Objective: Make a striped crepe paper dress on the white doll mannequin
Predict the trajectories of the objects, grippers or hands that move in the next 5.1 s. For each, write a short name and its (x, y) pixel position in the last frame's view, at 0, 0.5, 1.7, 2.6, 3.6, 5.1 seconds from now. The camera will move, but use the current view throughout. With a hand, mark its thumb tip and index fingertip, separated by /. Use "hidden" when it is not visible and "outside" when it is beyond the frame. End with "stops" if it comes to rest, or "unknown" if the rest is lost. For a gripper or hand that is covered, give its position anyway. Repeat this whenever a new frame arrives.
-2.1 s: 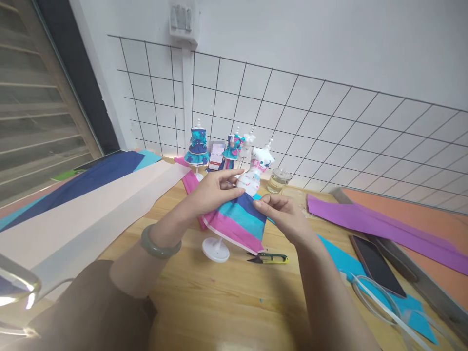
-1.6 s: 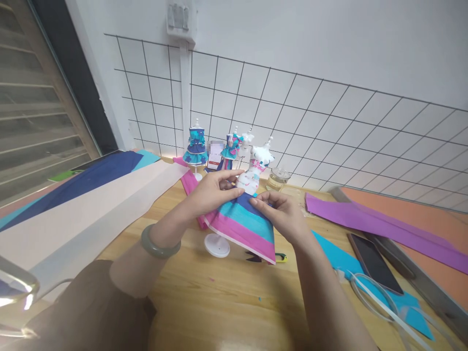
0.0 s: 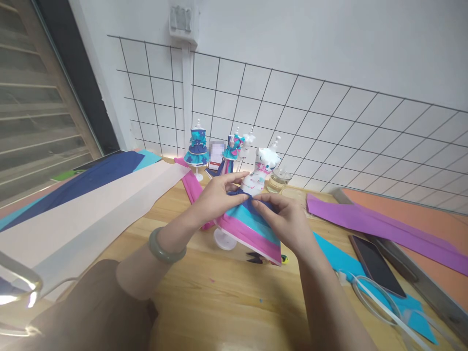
white doll mannequin on stand: (256, 182) (257, 182) (240, 177) (249, 182) stops
striped crepe paper skirt: (249, 227) (250, 226) (234, 212) (235, 224) (242, 224) (248, 228)
left hand: (250, 197)/(252, 171) (253, 197)/(254, 173) (244, 187)/(237, 173) (248, 196)/(251, 179) (249, 201)/(250, 177) (253, 199)/(249, 176)
right hand: (255, 202)/(250, 201) (255, 199)/(255, 200) (237, 221)/(242, 196) (258, 196)/(251, 203) (251, 202)/(251, 209) (252, 201)/(254, 204)

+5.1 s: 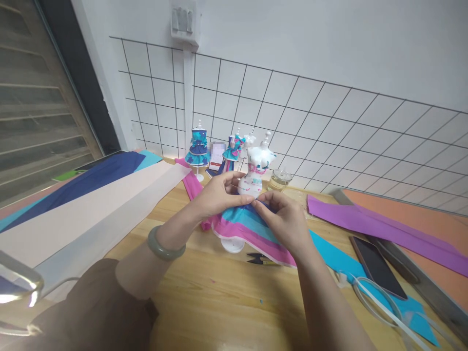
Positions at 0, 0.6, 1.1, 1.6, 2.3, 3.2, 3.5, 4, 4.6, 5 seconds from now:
white doll mannequin on stand: (252, 184) (238, 177) (231, 172) (236, 174) (248, 183) stops
striped crepe paper skirt: (249, 229) (237, 212) (229, 204) (226, 210) (240, 225) stops
left hand: (254, 200)/(250, 177) (246, 187)/(240, 178) (239, 180)/(232, 175) (241, 185)/(238, 172) (250, 197)/(253, 175) (249, 201)/(251, 177) (250, 200)/(251, 175) (250, 202)/(251, 176) (252, 201)/(252, 178) (253, 196)/(252, 181)
right hand: (253, 201)/(254, 204) (247, 215)/(252, 198) (242, 216)/(235, 218) (241, 223)/(244, 206) (248, 206)/(247, 210) (250, 206)/(252, 207) (255, 205)/(250, 204) (254, 207)/(251, 207) (254, 202)/(255, 205) (255, 202)/(256, 205)

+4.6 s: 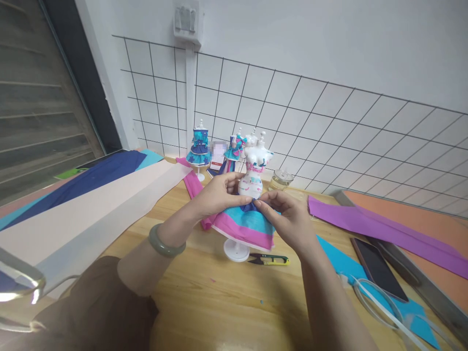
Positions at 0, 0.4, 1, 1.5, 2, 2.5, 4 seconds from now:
white doll mannequin on stand: (251, 184) (251, 184) (241, 179) (232, 174) (227, 170) (246, 181) (246, 185)
striped crepe paper skirt: (245, 224) (245, 223) (238, 215) (230, 207) (227, 203) (234, 222) (240, 224)
left hand: (254, 201)/(254, 178) (255, 196)/(253, 181) (250, 190)/(244, 179) (243, 184)/(237, 180) (238, 177)/(234, 173) (251, 197)/(253, 179) (251, 204)/(253, 181)
right hand: (256, 203)/(256, 205) (256, 202)/(258, 205) (254, 209)/(258, 191) (250, 210)/(241, 208) (247, 219)/(234, 214) (258, 200)/(248, 194) (257, 207)/(253, 209)

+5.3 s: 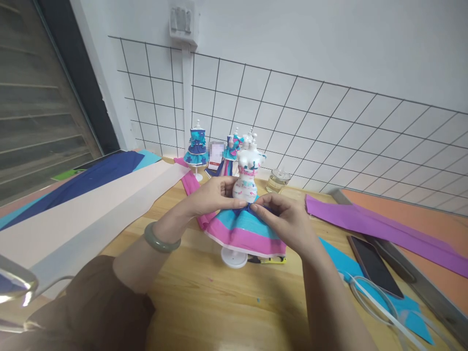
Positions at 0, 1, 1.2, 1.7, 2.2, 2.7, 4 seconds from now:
white doll mannequin on stand: (246, 187) (228, 173) (226, 171) (231, 175) (244, 191) stops
striped crepe paper skirt: (244, 231) (227, 206) (225, 204) (222, 212) (230, 237) (235, 233) (238, 234)
left hand: (249, 205)/(252, 188) (239, 180)/(237, 180) (239, 179)/(235, 179) (240, 186)/(239, 179) (247, 210)/(252, 189) (249, 210)/(251, 187) (246, 215)/(251, 194)
right hand: (252, 207)/(252, 209) (245, 213)/(237, 200) (243, 216)/(234, 217) (245, 220)/(236, 206) (247, 213)/(252, 221) (247, 209)/(250, 218) (252, 215)/(249, 214)

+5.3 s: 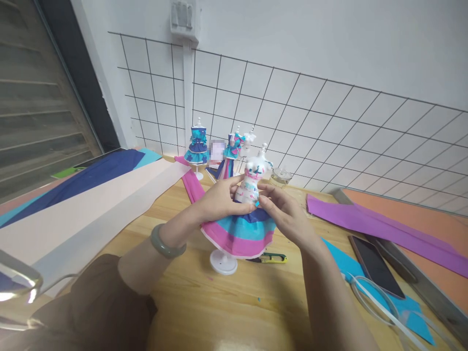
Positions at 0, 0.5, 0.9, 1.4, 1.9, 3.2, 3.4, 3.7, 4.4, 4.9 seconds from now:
white doll mannequin on stand: (249, 192) (256, 202) (269, 202) (303, 190) (269, 196) (254, 184) stops
striped crepe paper skirt: (240, 231) (246, 241) (260, 247) (309, 245) (256, 231) (251, 227) (249, 227) (250, 228) (252, 224) (255, 229)
left hand: (258, 210)/(259, 183) (271, 220)/(263, 177) (253, 178)/(258, 175) (257, 180)/(266, 190) (269, 212)/(264, 193) (253, 201)/(253, 184) (253, 201)/(254, 185) (254, 203)/(257, 186) (253, 202)/(256, 180) (254, 204)/(260, 180)
right hand: (259, 197)/(255, 189) (261, 195)/(258, 204) (276, 190)/(266, 201) (307, 176)/(295, 187) (267, 193)/(269, 201) (260, 205)/(260, 213) (259, 205)/(260, 213) (258, 203)/(259, 209) stops

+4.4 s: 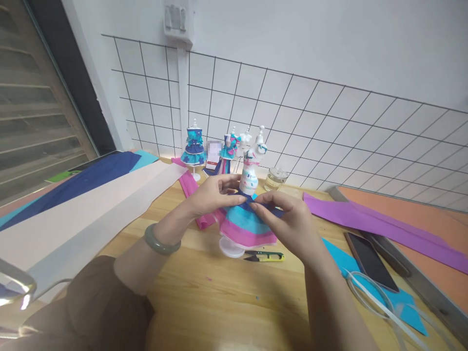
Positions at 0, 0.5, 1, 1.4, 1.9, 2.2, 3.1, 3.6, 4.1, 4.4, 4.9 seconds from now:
white doll mannequin on stand: (249, 181) (252, 183) (255, 186) (254, 184) (251, 184) (248, 186) (253, 191) (254, 192) (256, 192) (256, 191) (253, 188)
striped crepe paper skirt: (247, 223) (251, 228) (254, 230) (253, 226) (247, 223) (246, 226) (253, 241) (252, 235) (254, 237) (253, 235) (251, 232)
left hand: (248, 202)/(251, 179) (249, 204)/(255, 180) (253, 206)/(261, 184) (256, 204)/(261, 184) (249, 205)/(256, 180) (243, 206)/(255, 186) (248, 210)/(261, 189) (251, 211)/(263, 190) (252, 211)/(263, 187) (259, 211)/(265, 198) (255, 206)/(261, 197)
right hand: (254, 205)/(253, 206) (255, 205)/(253, 205) (256, 203)/(258, 205) (256, 202)/(259, 203) (258, 209)/(259, 199) (257, 216)/(255, 206) (255, 214)/(250, 216) (253, 209)/(256, 213) stops

